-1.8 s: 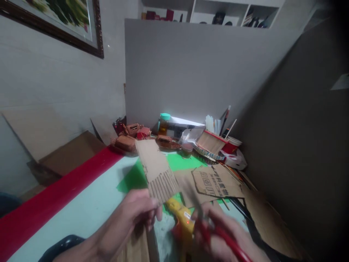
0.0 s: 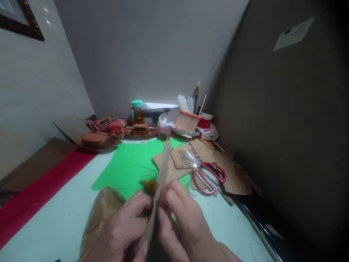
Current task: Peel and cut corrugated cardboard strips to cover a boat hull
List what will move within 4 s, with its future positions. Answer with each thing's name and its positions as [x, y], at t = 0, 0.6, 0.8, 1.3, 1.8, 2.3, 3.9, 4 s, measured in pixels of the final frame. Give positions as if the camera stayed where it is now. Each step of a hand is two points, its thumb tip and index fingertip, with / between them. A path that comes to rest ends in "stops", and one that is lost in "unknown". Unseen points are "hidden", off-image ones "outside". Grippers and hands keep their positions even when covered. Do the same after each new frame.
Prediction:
corrugated cardboard strip: [158, 189] [155, 198] [152, 204] [152, 206] [151, 205] [152, 202] [137, 177] [135, 176]
left hand: [151, 239]/[157, 254] [151, 218]/[146, 234] [153, 213]/[145, 233] [148, 210]/[147, 233] [148, 207]/[145, 230] [145, 207]/[148, 209] [126, 180]/[124, 181] [127, 183]/[127, 180]
right hand: [164, 211]/[165, 224] [160, 219]/[161, 230] [162, 214]/[168, 224] [164, 207]/[174, 218] [164, 204]/[176, 215] [178, 196]/[182, 208] [220, 207]/[221, 211] [209, 181]/[212, 189]

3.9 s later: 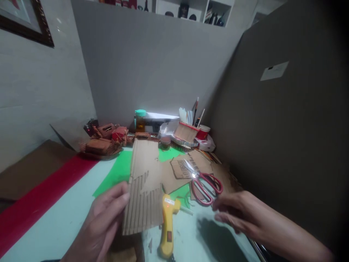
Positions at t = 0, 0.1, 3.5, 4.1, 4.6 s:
corrugated cardboard strip: [145, 186] [142, 185] [140, 176] [139, 179] [148, 184]
red-handled scissors: [202, 182] [201, 181] hidden hidden [195, 188]
left hand: [135, 189]/[133, 189] [136, 192]/[134, 189] [136, 187]/[136, 179] [138, 190]/[137, 184] [138, 190]/[142, 183]
right hand: [218, 217]/[218, 221] [207, 191]/[210, 200] unknown

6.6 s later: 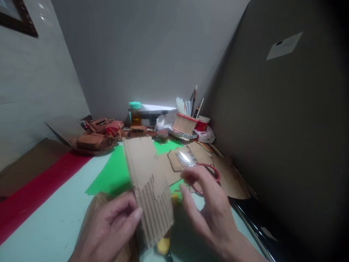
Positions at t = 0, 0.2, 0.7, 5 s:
corrugated cardboard strip: [148, 188] [147, 191] [150, 195] [148, 209]
left hand: [144, 204]/[137, 225] [148, 213]/[140, 230] [147, 216]/[143, 236] [147, 218]/[157, 203]
right hand: [184, 189]/[180, 184] [160, 211]/[161, 197] [168, 210]/[162, 214] [162, 209]/[172, 224]

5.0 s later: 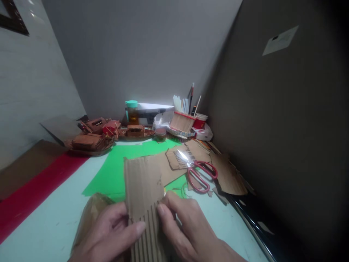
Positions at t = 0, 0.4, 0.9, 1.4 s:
left hand: [143, 217]/[154, 202] [141, 215]/[150, 194] [139, 208]/[148, 192] [138, 202]/[146, 190]
right hand: [159, 208]/[169, 223] [164, 199]/[175, 220] [170, 192]/[174, 215] [173, 184]/[175, 208]

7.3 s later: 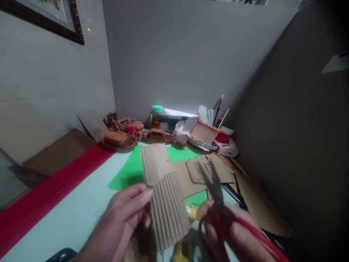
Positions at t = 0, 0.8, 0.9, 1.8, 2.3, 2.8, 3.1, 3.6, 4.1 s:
corrugated cardboard strip: [165, 194] [167, 201] [165, 205] [172, 216] [173, 216] [175, 217] [174, 214] [173, 208] [169, 211]
red-handled scissors: [222, 211] [225, 195] stops
left hand: [156, 189]/[154, 190] [163, 207]/[161, 218] [166, 210]/[161, 223] [175, 221]/[169, 228] [176, 221]/[168, 219] [179, 221]/[170, 218] [175, 216]/[166, 211] [161, 204]/[156, 201] [160, 204]/[153, 216]
right hand: [215, 223]/[196, 227] [168, 213]/[161, 211] [170, 211]/[163, 211] [183, 217]/[180, 225] [182, 215]/[184, 222] [190, 204]/[187, 210] [194, 194]/[195, 204] [216, 195]/[221, 207] unknown

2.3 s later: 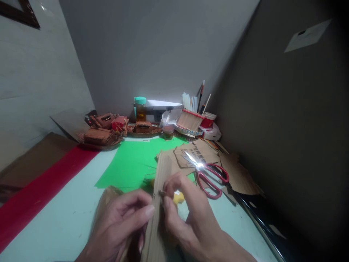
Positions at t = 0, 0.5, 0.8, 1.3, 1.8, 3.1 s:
corrugated cardboard strip: [158, 201] [160, 202] [159, 199] [159, 194] [154, 197] [155, 191]
left hand: [160, 204]/[155, 204] [162, 204]/[156, 204] [158, 200]/[152, 198] [147, 193]/[143, 191] [145, 192]/[139, 205] [154, 209]/[146, 224]
right hand: [167, 199]/[169, 204] [175, 187]/[171, 193] [178, 178]/[179, 186] [198, 175]/[203, 185] unknown

